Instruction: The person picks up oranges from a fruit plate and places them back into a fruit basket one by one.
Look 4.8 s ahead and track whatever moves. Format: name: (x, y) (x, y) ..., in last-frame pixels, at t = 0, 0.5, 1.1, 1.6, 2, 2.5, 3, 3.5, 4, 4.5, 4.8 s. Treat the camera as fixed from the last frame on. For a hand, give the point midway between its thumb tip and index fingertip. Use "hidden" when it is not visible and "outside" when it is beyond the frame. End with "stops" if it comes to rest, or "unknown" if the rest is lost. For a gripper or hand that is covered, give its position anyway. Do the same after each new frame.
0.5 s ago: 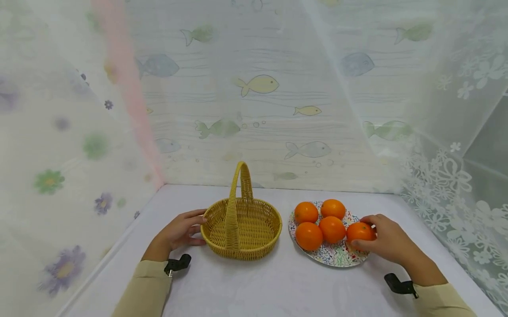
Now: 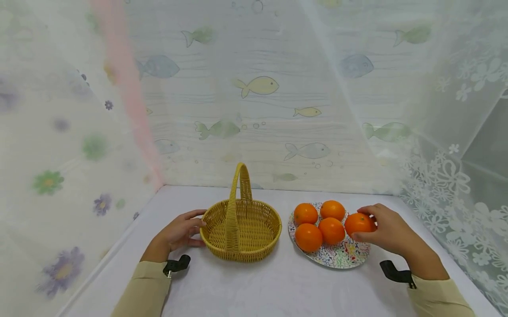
orange: (360, 226) (340, 212) (317, 197) (303, 199) (285, 203) (270, 217) (263, 224) (261, 229) (260, 231) (259, 234) (258, 235)
right hand: (351, 225) (333, 209) (311, 194) (296, 196) (280, 201) (265, 216) (259, 223) (257, 227) (256, 230) stops

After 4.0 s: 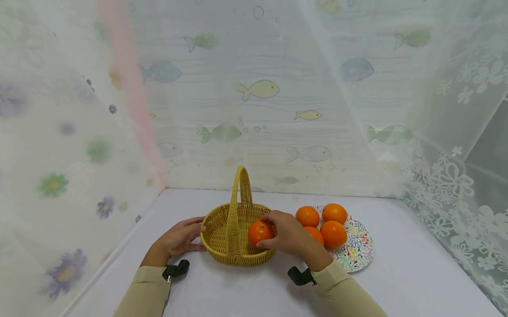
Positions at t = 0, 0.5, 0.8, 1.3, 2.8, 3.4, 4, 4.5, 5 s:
right hand: (257, 233) (256, 236) (256, 236) (257, 232) (290, 213) (295, 214) stops

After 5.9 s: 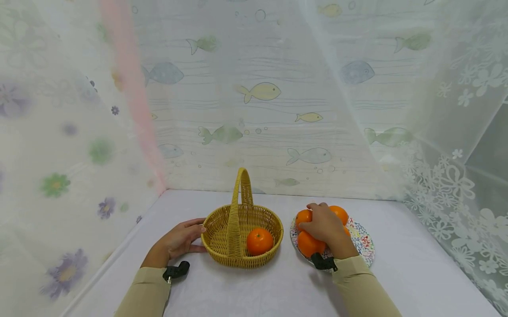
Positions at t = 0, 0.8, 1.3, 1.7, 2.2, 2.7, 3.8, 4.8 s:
orange: (306, 220) (306, 218) (305, 215) (305, 213) (301, 211) (297, 210) (283, 215) (272, 219)
right hand: (301, 217) (301, 216) (301, 213) (301, 210) (298, 207) (294, 207) (279, 213) (269, 218)

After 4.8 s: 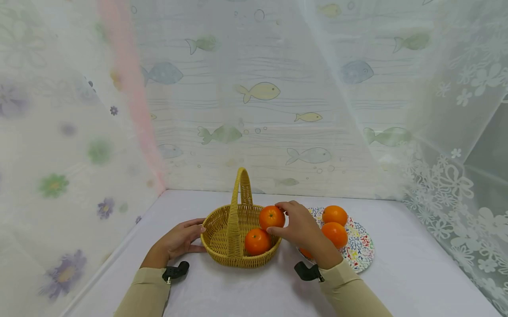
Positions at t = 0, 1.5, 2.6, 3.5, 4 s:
orange: (271, 219) (264, 230) (260, 240) stops
right hand: (269, 218) (261, 230) (258, 237) stops

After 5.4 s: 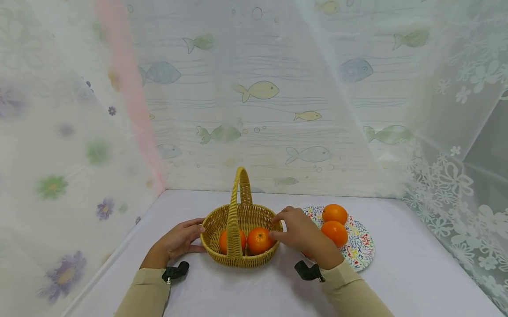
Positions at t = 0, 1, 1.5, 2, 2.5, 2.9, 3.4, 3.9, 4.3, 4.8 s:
orange: (312, 242) (312, 242) (313, 240) (312, 236) (308, 228) (306, 224) (303, 220) (299, 219) (291, 218) (289, 217)
right hand: (269, 230) (296, 233) (301, 239) (301, 235) (299, 227) (298, 224) (297, 218) (292, 219) (284, 216) (283, 215)

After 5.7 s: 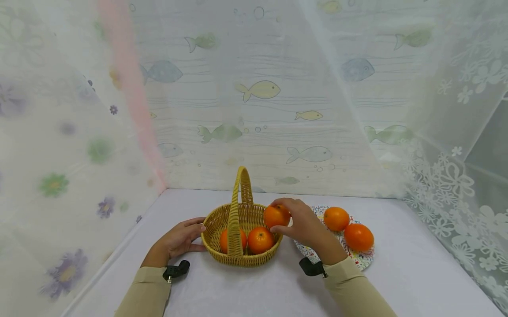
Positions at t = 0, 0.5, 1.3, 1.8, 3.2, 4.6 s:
orange: (276, 217) (274, 217) (270, 222) (268, 225) (265, 234) (264, 235)
right hand: (269, 218) (267, 218) (263, 221) (261, 224) (258, 234) (259, 231)

